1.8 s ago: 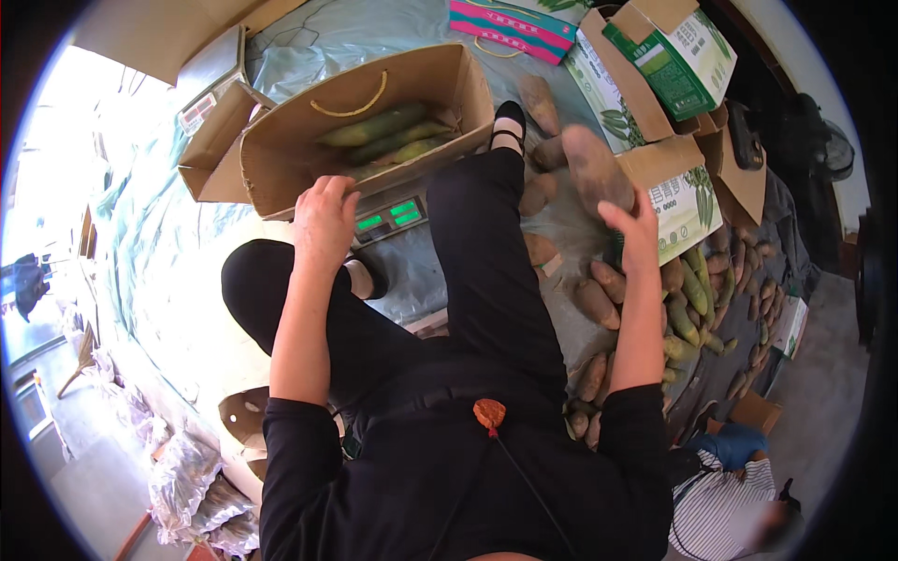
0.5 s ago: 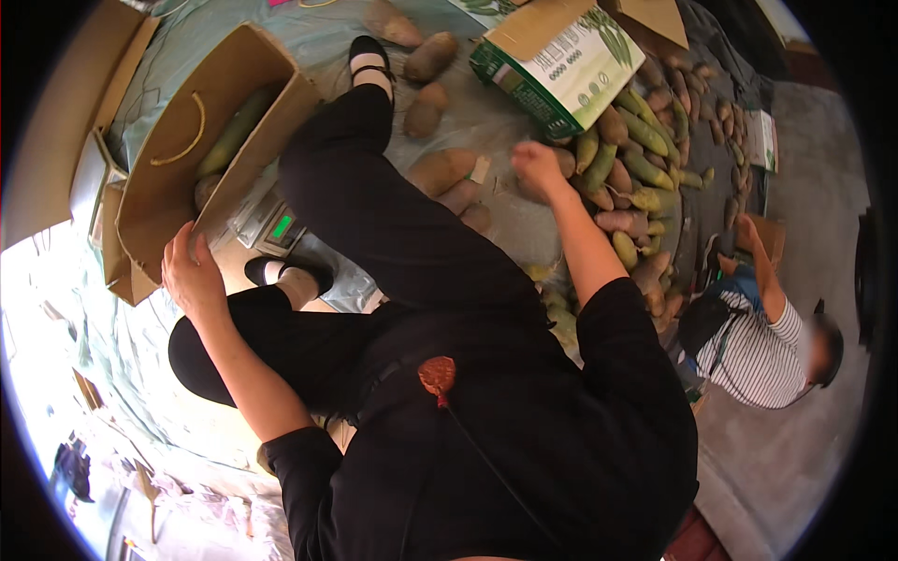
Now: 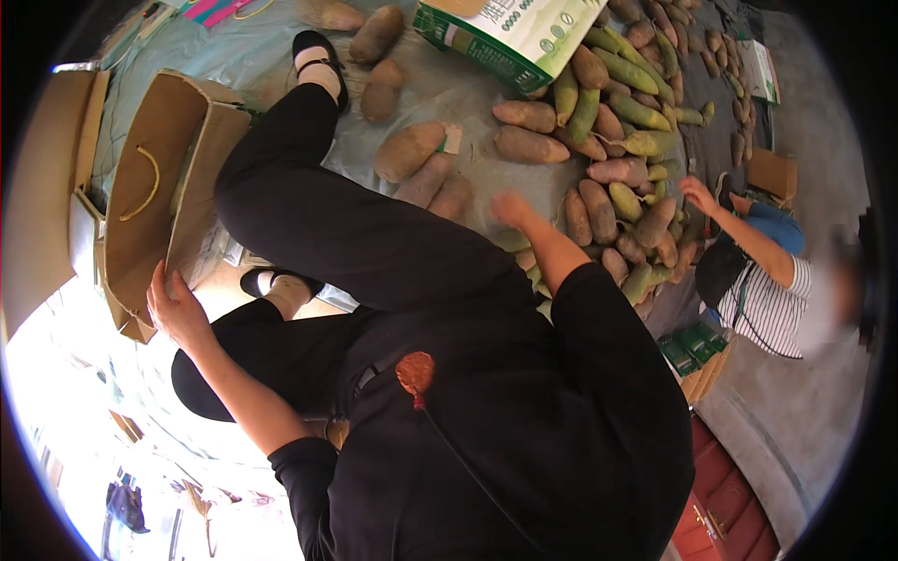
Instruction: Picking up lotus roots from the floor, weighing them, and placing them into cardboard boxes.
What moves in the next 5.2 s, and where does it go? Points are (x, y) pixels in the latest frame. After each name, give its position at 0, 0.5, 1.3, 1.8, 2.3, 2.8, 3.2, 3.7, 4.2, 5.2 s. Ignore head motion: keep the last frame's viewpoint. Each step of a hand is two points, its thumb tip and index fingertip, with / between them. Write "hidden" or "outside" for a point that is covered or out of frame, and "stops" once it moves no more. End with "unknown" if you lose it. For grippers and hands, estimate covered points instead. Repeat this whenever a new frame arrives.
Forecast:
long green radish: hidden hidden hidden (516, 175) outside (200, 126) hidden hidden hidden hidden
right hand: (500, 222)/(497, 213) (513, 248)/(502, 231) (491, 247)/(488, 242) (508, 191)/(514, 161) outside (343, 90)/(346, 66) (500, 223)/(499, 216) (507, 154)/(511, 132) (517, 167)/(524, 140) (559, 127)/(568, 135)

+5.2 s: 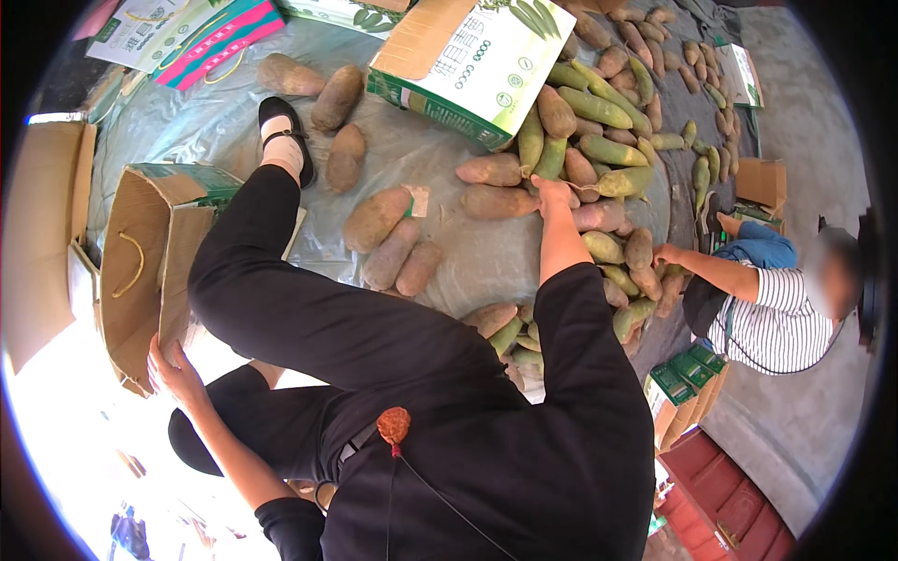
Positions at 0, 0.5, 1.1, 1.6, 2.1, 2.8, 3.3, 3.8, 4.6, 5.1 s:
green radish: (550, 157) (504, 221) (254, 138) hidden hidden hidden (167, 231) stops
oblong brown root: (571, 259) (571, 259) (571, 259) (571, 259) (571, 259) (551, 249) (505, 245) (458, 239) stops
right hand: (531, 176)/(541, 182) (499, 243)/(495, 241) (315, 194)/(305, 156) (227, 202)/(222, 173) (535, 249)/(542, 244) (545, 272)/(571, 256) (505, 262)/(517, 251) (458, 254)/(474, 236) (464, 241)/(481, 220) (495, 260)/(503, 250)

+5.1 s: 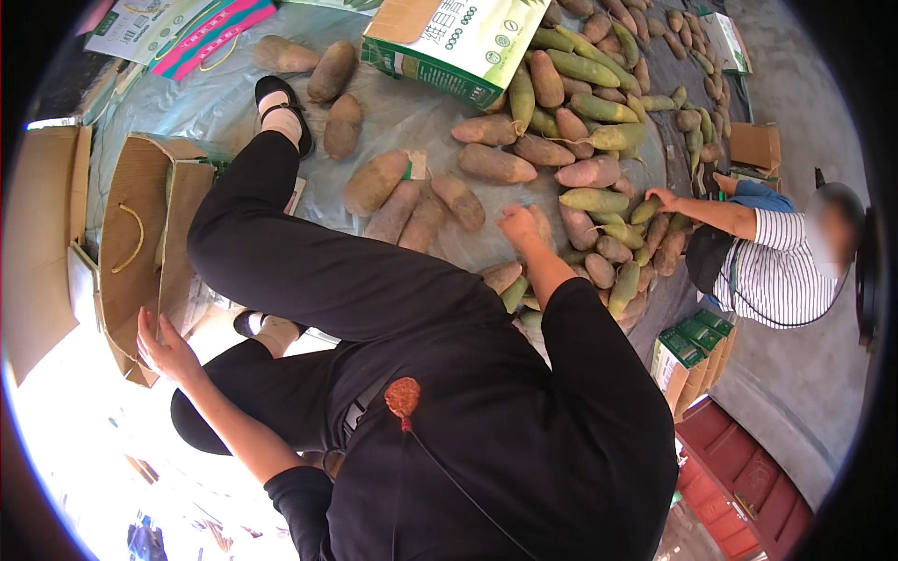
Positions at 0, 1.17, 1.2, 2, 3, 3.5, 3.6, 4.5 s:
oblong brown root: (459, 201) (459, 201) (459, 201) (459, 201) (455, 190) (466, 194) (467, 191) (294, 100)
tapered reddish-brown root: (484, 130) (467, 133) (462, 132) (436, 135) stops
left hand: (159, 316)/(141, 307) (160, 320)/(139, 309) (159, 320)/(138, 309) (155, 326)/(131, 320) (152, 330)/(135, 324) (154, 327)/(137, 320) (158, 322)/(142, 314) (162, 326)/(154, 321)
right hand: (497, 221)/(505, 212) (477, 157)/(494, 134) (471, 161)/(485, 136) (456, 212)/(454, 205) (457, 209)/(455, 204) (473, 210)/(487, 192) (465, 217)/(481, 197) (301, 147)/(292, 105)

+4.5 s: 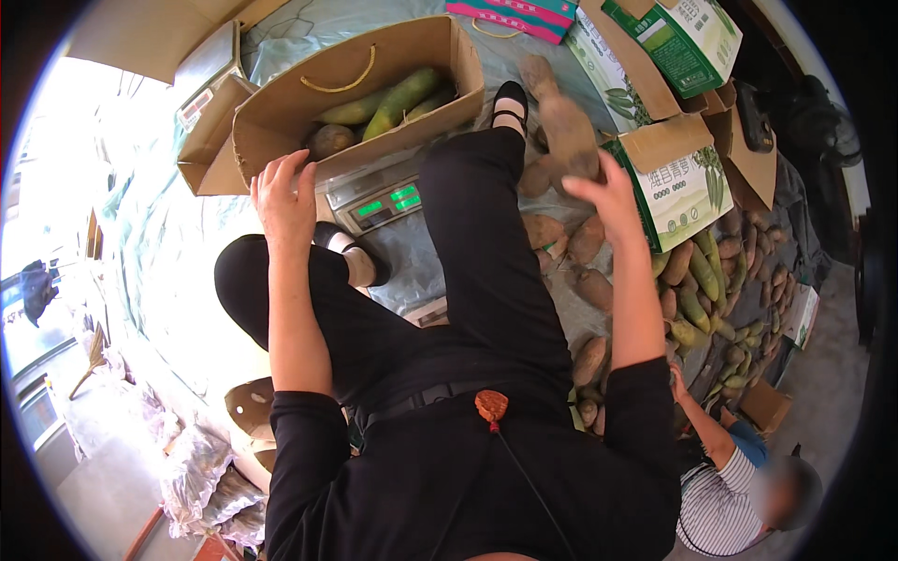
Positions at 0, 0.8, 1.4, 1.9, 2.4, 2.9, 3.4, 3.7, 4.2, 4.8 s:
cardboard gift box with yellow rope handles: (359, 105) (359, 105) (359, 105) (359, 105) (359, 105) (354, 110) (275, 165) (222, 256) (255, 338) (266, 337)
oblong brown root: (568, 137) (349, 117) (349, 117) (349, 117) (349, 117) (349, 117) (349, 117) (349, 117) hidden hidden
left hand: (311, 166)/(304, 153) (314, 160)/(307, 150) (313, 162)/(305, 151) (299, 166)/(294, 154) (223, 156)/(215, 149) (269, 162)/(261, 180) (230, 227)/(230, 240) (201, 314)/(206, 319) (230, 374)/(229, 377) (234, 386)/(230, 385)
right hand: (570, 181)/(577, 145) (553, 241)/(554, 237) (541, 294)/(546, 286) (545, 281)/(545, 278) (540, 86)/(548, 98) (488, 69)/(503, 73) (370, 63)/(390, 61) (274, 183)/(283, 171) (266, 317)/(268, 307) (375, 77)/(380, 72)

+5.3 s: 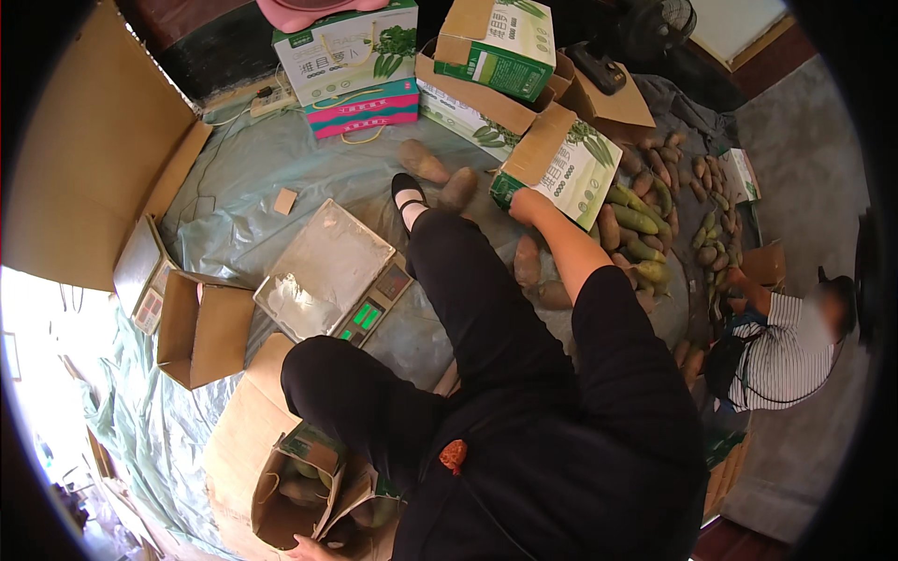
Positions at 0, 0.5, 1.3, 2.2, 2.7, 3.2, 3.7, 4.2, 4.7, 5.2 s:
cardboard gift box with yellow rope handles: (297, 488) (280, 510) stops
green and white cardboard gift box: (561, 165) (568, 162) (585, 165) (602, 211) (519, 130) (322, 194) (306, 254) (311, 243) (303, 248) (302, 250)
left hand: (292, 534)/(280, 553) (223, 396)/(203, 380) (307, 310)/(297, 288) (307, 308)/(297, 286) (306, 310)/(294, 289) (261, 293)/(250, 280) (217, 328)/(210, 321) (323, 315)/(299, 286) (285, 305)/(274, 288) (284, 284)/(265, 260)
right hand: (514, 208)/(519, 210) (499, 183)/(496, 180) (555, 175)/(555, 175) (642, 199)/(649, 190) (596, 52)/(597, 54) (304, 198)/(312, 187) (336, 247)/(331, 237) (524, 240)/(526, 237) (536, 309)/(538, 311) (530, 320)/(529, 320)

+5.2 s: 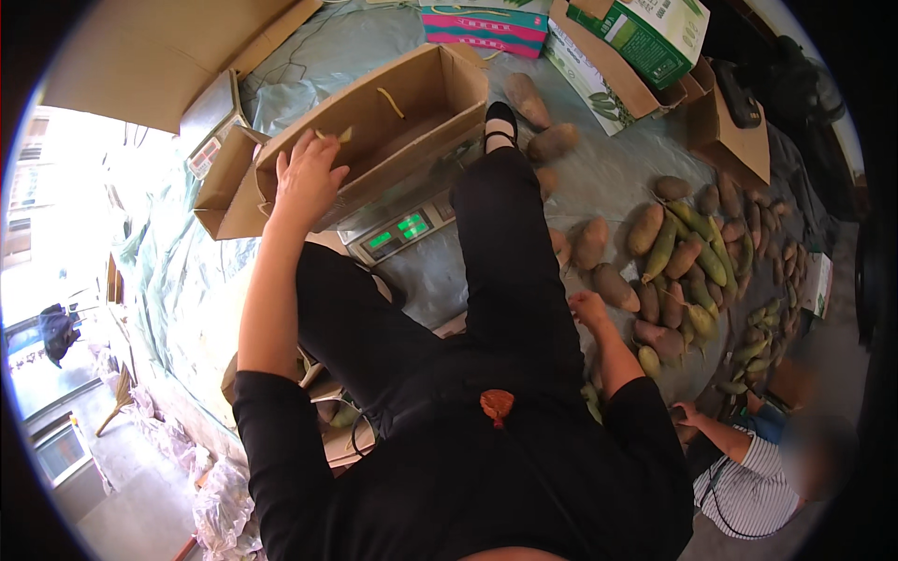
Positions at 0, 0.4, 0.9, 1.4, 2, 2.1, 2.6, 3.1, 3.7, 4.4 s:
thick brown root: (615, 288) (615, 288) (618, 288) (621, 289) (627, 284) (625, 265) (533, 65) (378, 158) hidden hidden
left hand: (340, 164)/(329, 135) (362, 210)/(355, 172) (358, 206)/(353, 168) (355, 208)/(349, 172) (364, 210)/(356, 177) (360, 209)/(354, 177) (341, 208)/(346, 203) stops
right hand: (571, 302)/(570, 301) (581, 308)/(581, 309) (620, 306)/(624, 294) (606, 288)/(610, 263) (616, 293)/(638, 273) (624, 270)/(648, 259) (542, 93)/(569, 26) (386, 164)/(377, 150) (602, 168)/(611, 161) (583, 248)/(609, 249)

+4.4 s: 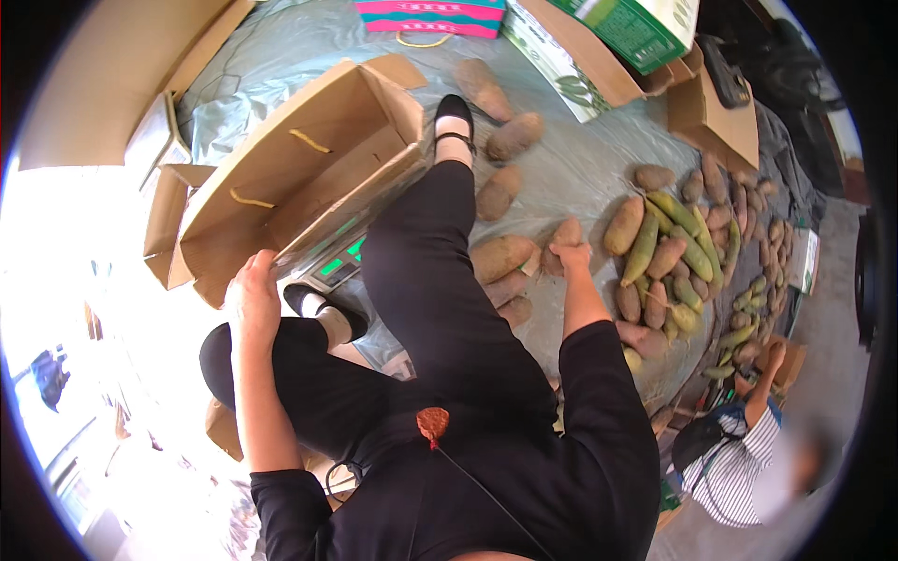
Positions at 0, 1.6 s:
green and white cardboard gift box: (302, 175) (266, 214)
tapered reddish-brown root: (563, 244) (275, 163)
left hand: (269, 271)/(272, 259) (261, 286)/(269, 277)
right hand: (551, 246)/(579, 243) (331, 180)/(280, 129)

